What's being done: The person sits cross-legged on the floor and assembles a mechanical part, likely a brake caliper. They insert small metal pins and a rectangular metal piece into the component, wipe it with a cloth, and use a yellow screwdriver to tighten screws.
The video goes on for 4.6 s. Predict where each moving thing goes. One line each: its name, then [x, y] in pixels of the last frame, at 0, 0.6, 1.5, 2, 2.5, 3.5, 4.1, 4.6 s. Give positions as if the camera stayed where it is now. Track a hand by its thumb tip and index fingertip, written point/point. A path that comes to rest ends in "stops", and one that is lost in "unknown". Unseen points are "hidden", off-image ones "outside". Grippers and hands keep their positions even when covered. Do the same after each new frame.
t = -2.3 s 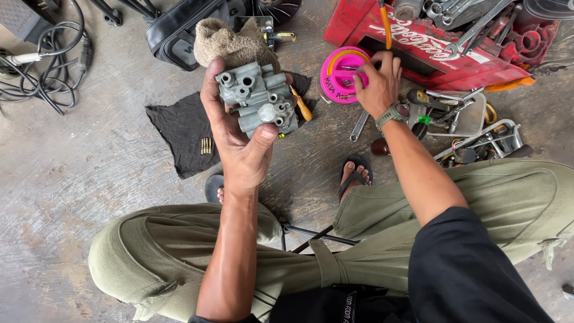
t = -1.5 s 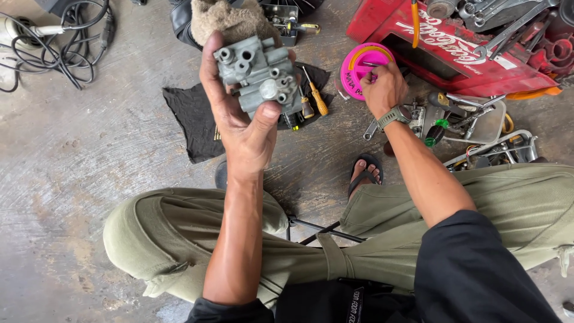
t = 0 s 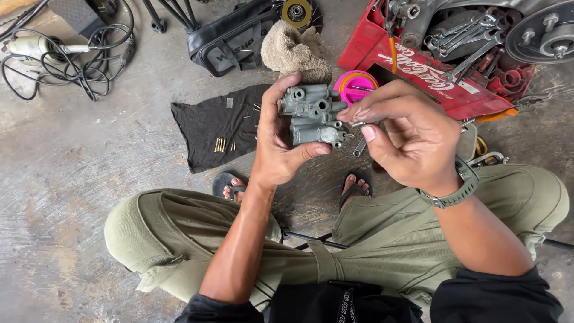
grey metal carburetor body: [313, 115] [317, 117] [327, 120] stops
beige cloth rag: [295, 52] [298, 53] [307, 57] [309, 62] [304, 60] [287, 65] stops
left hand: [326, 151]/[296, 79] [328, 151]/[298, 81] [339, 153]/[314, 85] [346, 151]/[320, 88] [349, 155]/[319, 86] [352, 150]/[310, 94] [353, 150]/[318, 95] [354, 145]/[316, 97]
right hand: [367, 124]/[362, 116] [355, 125]/[352, 120] [361, 132]/[359, 123] [365, 132]/[363, 124] [363, 130]/[359, 122] [361, 123]/[363, 119] [365, 122]/[365, 119] [361, 116]/[364, 116]

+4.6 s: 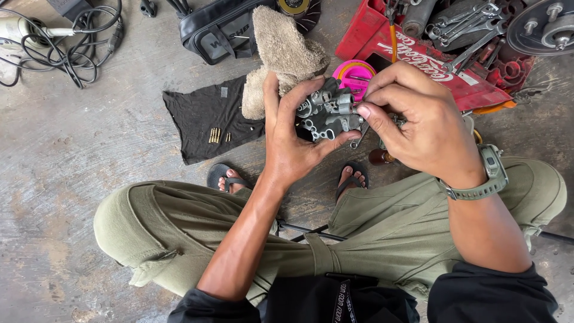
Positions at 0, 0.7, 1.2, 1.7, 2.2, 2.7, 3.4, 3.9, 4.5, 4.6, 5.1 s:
grey metal carburetor body: [327, 111] [320, 105] [314, 99] [316, 99] [313, 99] [306, 96] [265, 89] [285, 97] [303, 106] [304, 107] [311, 107]
beige cloth rag: [283, 54] [274, 53] [271, 51] [271, 50] [271, 45] [273, 49] [234, 42] [258, 45] [287, 69] [287, 67] [290, 55]
yellow screwdriver with blue cap: hidden hidden hidden hidden hidden hidden [307, 99] [314, 79] [435, 97] [417, 103] [363, 128]
small metal screw with spring: [354, 109] [349, 105] [347, 99] [345, 94] [357, 101] [345, 96] hidden hidden hidden hidden hidden
left hand: [354, 137]/[316, 85] [350, 131]/[305, 79] [342, 127]/[299, 70] [342, 125]/[298, 72] [343, 133]/[290, 70] [329, 135]/[282, 65] [287, 105]/[244, 64] [295, 108]/[265, 68] [310, 111]/[292, 81] [311, 111]/[292, 80] [319, 118]/[294, 73]
right hand: [363, 107]/[366, 107] [350, 108]/[356, 99] [354, 96]/[356, 91] [347, 106]/[346, 94] [340, 129]/[345, 98] [344, 116]/[343, 90] [310, 114]/[307, 109] [323, 104]/[318, 83] [433, 95]/[440, 78] [402, 103]/[409, 87] [328, 135]/[335, 104]

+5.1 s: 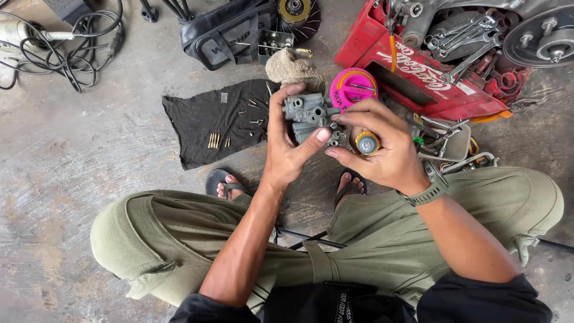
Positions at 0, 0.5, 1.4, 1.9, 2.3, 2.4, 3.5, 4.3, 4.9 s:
grey metal carburetor body: [313, 119] [317, 123] [309, 118] [325, 125] [326, 128] [325, 127] [331, 131] [332, 132] [328, 129]
beige cloth rag: [293, 69] [300, 73] [306, 80] [330, 85] [330, 87] [329, 86] [336, 93] stops
yellow screwdriver with blue cap: [366, 143] [363, 152] [357, 145] [457, 107] [383, 133] [364, 140] [462, 116] [440, 126] [429, 139]
left hand: [322, 131]/[297, 85] [287, 114]/[299, 87] [312, 118]/[299, 89] [337, 132]/[327, 93] [337, 132]/[327, 96] [336, 131]/[326, 95] [340, 134]/[334, 102] [341, 135]/[337, 104] [338, 134]/[333, 101]
right hand: [331, 149]/[338, 119] [331, 152]/[339, 125] [331, 142]/[342, 118] [452, 120]/[484, 69] [363, 152]/[366, 117] [336, 166]/[345, 126] [456, 135]/[483, 68] [430, 131]/[459, 96] [401, 150]/[455, 117]

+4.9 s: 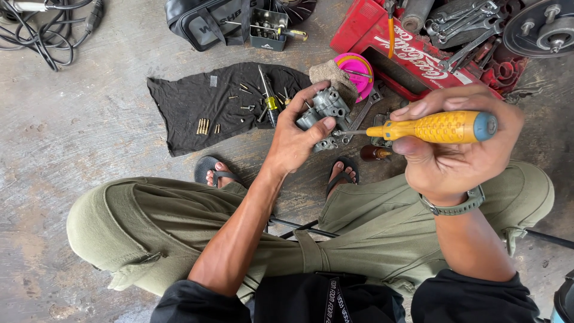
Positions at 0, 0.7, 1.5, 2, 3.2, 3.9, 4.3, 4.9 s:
grey metal carburetor body: [323, 116] [318, 114] [324, 108] [329, 115] [334, 120] stops
beige cloth rag: [332, 78] [325, 78] [327, 69] [331, 68] [339, 73] [343, 74] [345, 76] [340, 75]
yellow screwdriver with blue cap: [432, 128] [419, 119] [437, 126] [444, 129] [440, 130] [391, 139] [382, 141] [379, 141]
small metal screw with spring: [336, 133] [332, 130] [342, 120] [348, 128] [350, 132] [352, 134] stops
left hand: [333, 121]/[328, 86] [327, 118]/[321, 86] [338, 138]/[320, 77] [349, 144]/[326, 79] [352, 149]/[337, 86] [352, 153]/[337, 83] [330, 124]/[340, 87] [336, 121]/[336, 87]
right hand: [402, 140]/[461, 105] [407, 116]/[470, 98] [424, 130]/[494, 108] [420, 142]/[509, 98] [428, 144]/[500, 113] [364, 142]/[360, 125] [356, 139]/[354, 130] [353, 138]/[349, 129]

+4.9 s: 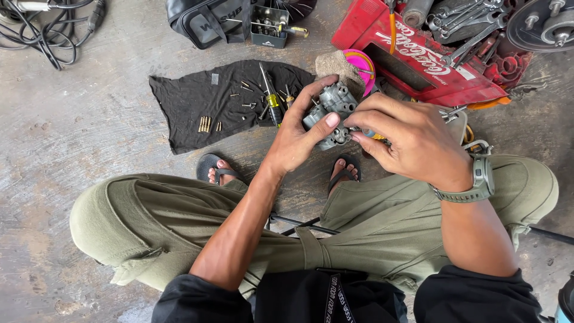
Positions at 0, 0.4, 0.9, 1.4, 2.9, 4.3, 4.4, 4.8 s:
grey metal carburetor body: [331, 115] [330, 115] [318, 101] [298, 87] [331, 105] stops
beige cloth rag: [338, 69] [337, 71] [312, 53] [258, 62] [253, 88] stops
yellow screwdriver with blue cap: [378, 135] [375, 134] [362, 116] [339, 95] [385, 114] [393, 129] stops
small metal screw with spring: [350, 131] hidden hidden hidden [359, 117] [353, 125] stops
left hand: [336, 116]/[335, 82] [329, 108]/[336, 81] [309, 90]/[314, 62] [285, 71]/[272, 35] [354, 143]/[344, 102] [356, 137]/[350, 108] stops
right hand: [352, 132]/[349, 124] [351, 129]/[346, 123] [346, 113]/[336, 110] [324, 95]/[315, 94] [362, 111]/[355, 106] [359, 128]/[357, 115] [359, 129]/[357, 116] [358, 130]/[360, 120]

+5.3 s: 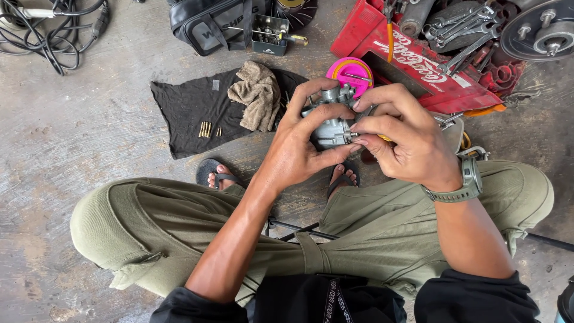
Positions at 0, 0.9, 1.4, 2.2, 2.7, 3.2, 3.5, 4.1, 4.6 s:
grey metal carburetor body: [330, 117] [325, 110] [324, 111] [317, 107] [314, 108] [312, 108] [308, 108] [315, 114] [305, 108]
yellow screwdriver with blue cap: [385, 136] [462, 95] [472, 97] [456, 104] [447, 115] [441, 113] [432, 116] [417, 111] [411, 107]
small metal screw with spring: [352, 135] [347, 125] [348, 123] [340, 123] [337, 124] [335, 128] [330, 127] [333, 126] [325, 120]
left hand: [357, 145]/[350, 117] [350, 139]/[345, 109] [349, 137]/[344, 109] [342, 134]/[337, 108] [340, 136]/[336, 111] [335, 137]/[332, 112] [332, 137]/[328, 113] [336, 139]/[334, 119] [329, 135]/[326, 112]
right hand: [360, 133]/[357, 126] [476, 100]/[516, 68] [498, 98]/[536, 71] [455, 113]/[490, 83] [448, 107]/[464, 93] [435, 131]/[459, 91] [434, 118]/[438, 102] [414, 118]/[419, 103] [408, 118]/[417, 101]

